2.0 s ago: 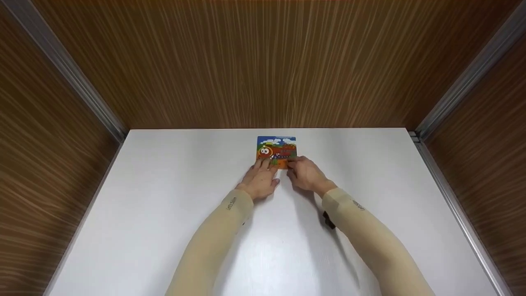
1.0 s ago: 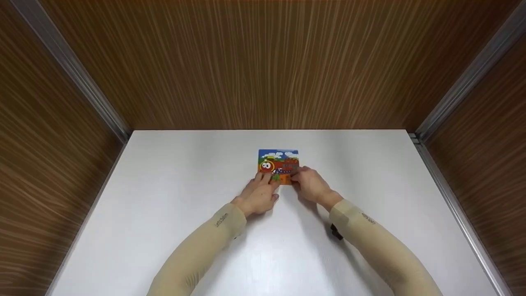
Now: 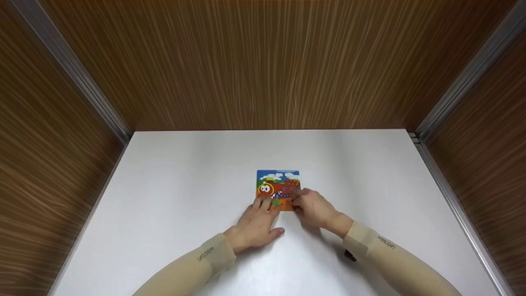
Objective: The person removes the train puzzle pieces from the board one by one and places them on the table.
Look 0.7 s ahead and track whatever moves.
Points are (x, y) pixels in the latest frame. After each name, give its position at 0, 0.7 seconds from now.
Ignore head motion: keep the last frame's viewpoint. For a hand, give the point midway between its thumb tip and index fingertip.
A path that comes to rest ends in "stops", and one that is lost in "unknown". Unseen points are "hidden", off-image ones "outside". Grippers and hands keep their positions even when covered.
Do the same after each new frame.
left hand: (287, 215) (298, 210)
right hand: (297, 206) (294, 182)

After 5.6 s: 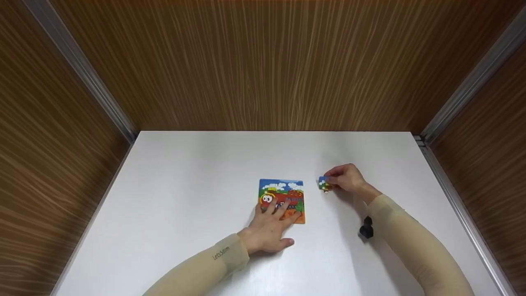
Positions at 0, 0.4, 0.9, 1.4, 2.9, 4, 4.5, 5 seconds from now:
right hand: (329, 177) (329, 177) (329, 177) (329, 177) (287, 184) (286, 185) (287, 182) (288, 180)

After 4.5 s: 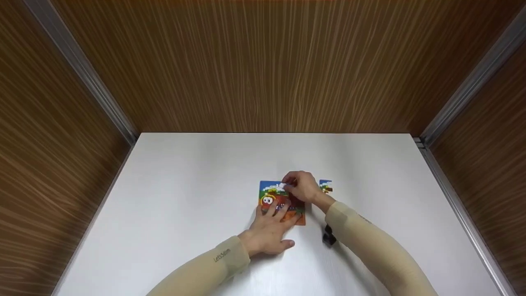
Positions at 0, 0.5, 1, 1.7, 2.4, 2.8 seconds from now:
blue puzzle piece with white clouds: (281, 188) (281, 188) (286, 186) (305, 185) (329, 183) (340, 183)
right hand: (287, 184) (288, 182) (294, 180) (312, 180) (337, 178) (349, 177)

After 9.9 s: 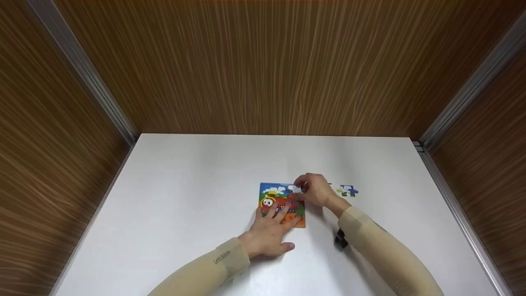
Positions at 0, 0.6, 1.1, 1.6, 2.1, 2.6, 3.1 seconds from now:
puzzle piece with cloud and red carriage: (295, 192) (297, 191) (303, 192) (316, 192) (326, 191) (340, 189) (358, 185)
right hand: (298, 189) (304, 184) (311, 184) (322, 184) (333, 184) (348, 183) (364, 178)

